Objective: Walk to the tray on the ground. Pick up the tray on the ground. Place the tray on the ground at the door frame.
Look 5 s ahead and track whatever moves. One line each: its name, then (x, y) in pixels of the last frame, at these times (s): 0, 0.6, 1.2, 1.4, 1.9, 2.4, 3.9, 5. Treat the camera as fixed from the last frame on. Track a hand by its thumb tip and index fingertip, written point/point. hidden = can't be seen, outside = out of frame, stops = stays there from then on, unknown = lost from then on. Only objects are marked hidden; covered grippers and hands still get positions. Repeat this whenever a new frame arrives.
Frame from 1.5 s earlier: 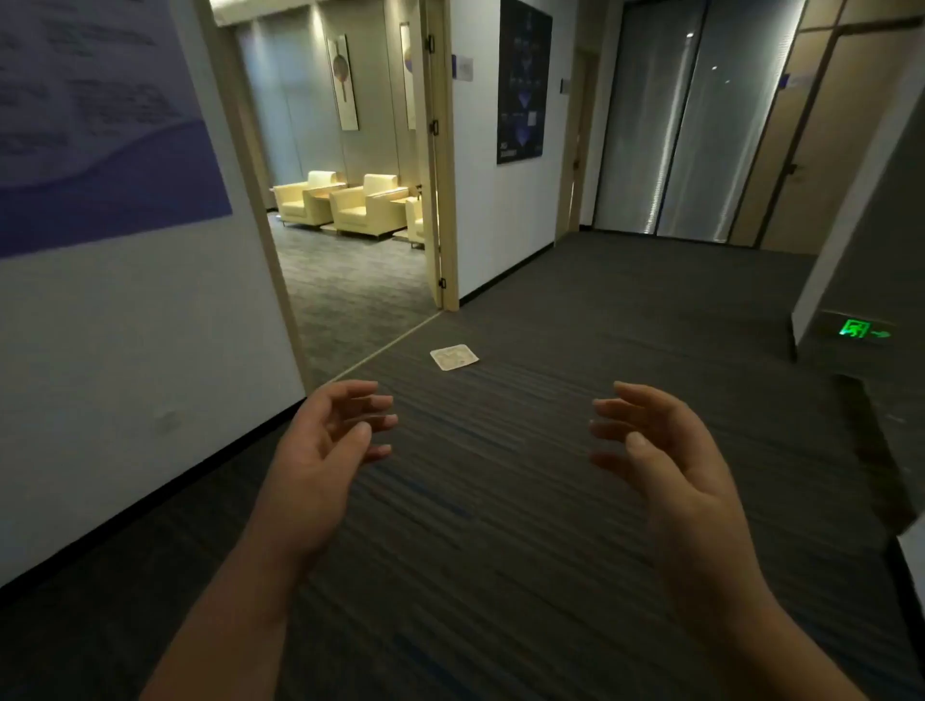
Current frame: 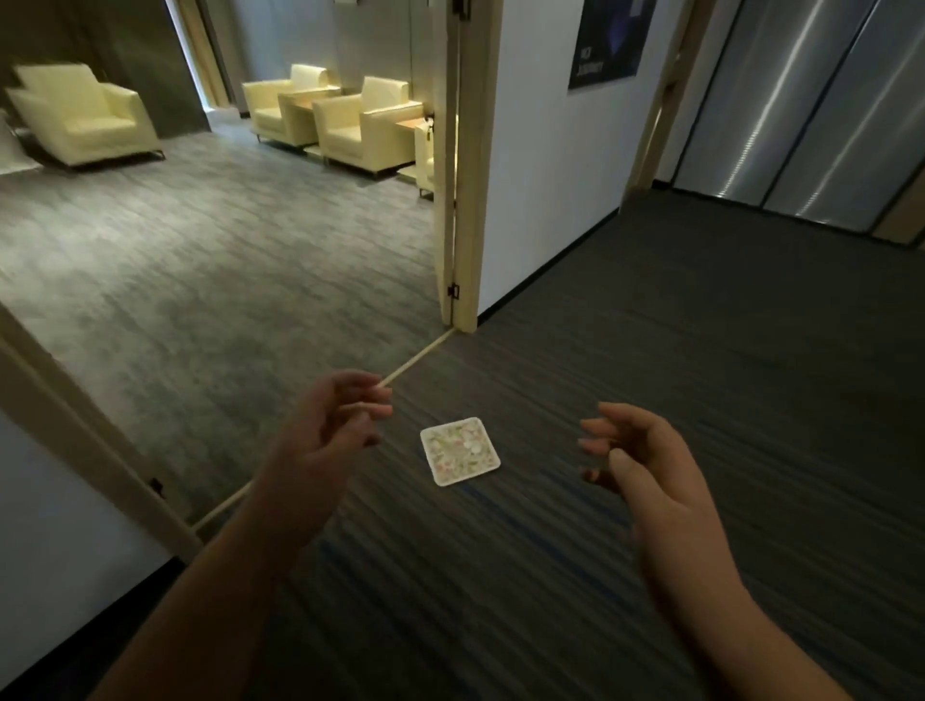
square floral tray: (460, 451) (460, 451) (460, 451) (460, 451) (460, 451) (457, 449) (441, 371) (443, 369)
larger white bottle cap: hidden (473, 447) (473, 447) (473, 447) (473, 447) (473, 447) (446, 375) (449, 363)
smaller white bottle cap: hidden (464, 439) (464, 439) (464, 439) (464, 439) (464, 439) (446, 368) (449, 358)
left hand: (364, 414)/(383, 383) (400, 252)/(405, 234) (407, 247)/(405, 232) (413, 271)/(408, 260) (450, 421)/(445, 415) (458, 468)/(463, 473) (424, 378)/(423, 377) (423, 370)/(413, 369)
right hand: (612, 450)/(599, 413) (493, 227)/(484, 212) (453, 228)/(444, 223) (445, 250)/(436, 247) (444, 386)/(438, 386) (447, 424)/(444, 421) (454, 354)/(455, 352) (452, 353)/(446, 345)

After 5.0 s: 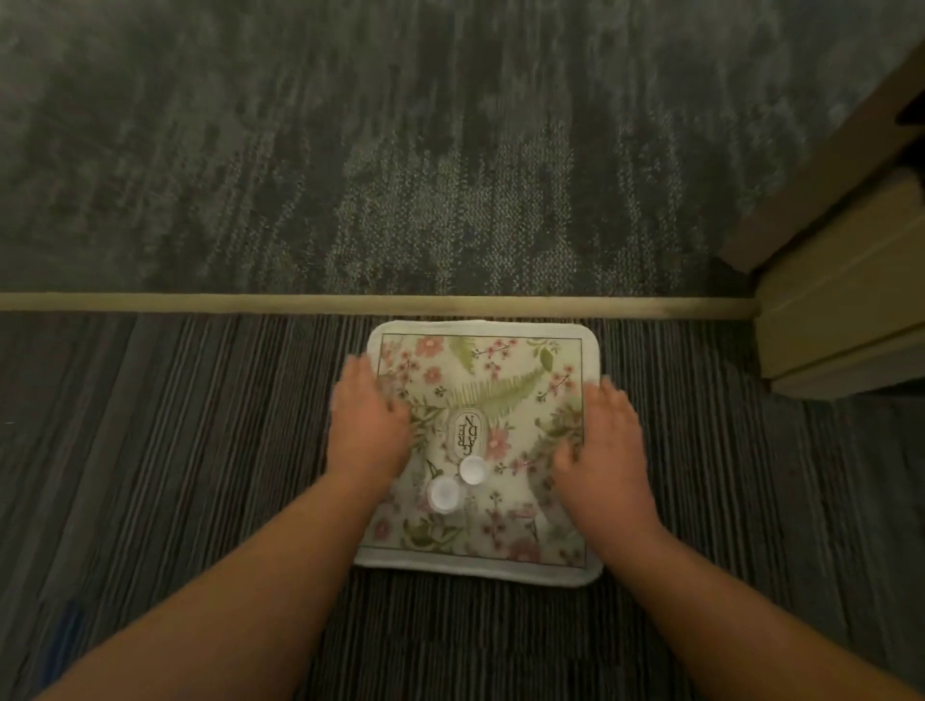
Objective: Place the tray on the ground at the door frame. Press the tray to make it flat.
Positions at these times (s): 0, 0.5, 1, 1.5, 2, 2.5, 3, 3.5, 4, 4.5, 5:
square floral tray: (480, 448) (479, 470) (482, 460) stops
left hand: (389, 397)/(366, 358) (364, 424)/(361, 426) (394, 406)/(387, 360) (390, 513)/(388, 461) (446, 365)/(461, 324) (377, 382)/(348, 338) (372, 526)/(340, 477) (413, 473)/(399, 430) (462, 394)/(469, 342) (424, 424)/(406, 370) (403, 493)/(391, 439)
right hand: (566, 438)/(590, 379) (577, 441)/(581, 434) (575, 417)/(588, 366) (563, 550)/(579, 492) (515, 370)/(512, 322) (595, 419)/(634, 364) (607, 525)/(622, 478) (508, 482)/(519, 420) (485, 424)/(489, 365) (533, 465)/(553, 404) (561, 540)/(567, 479)

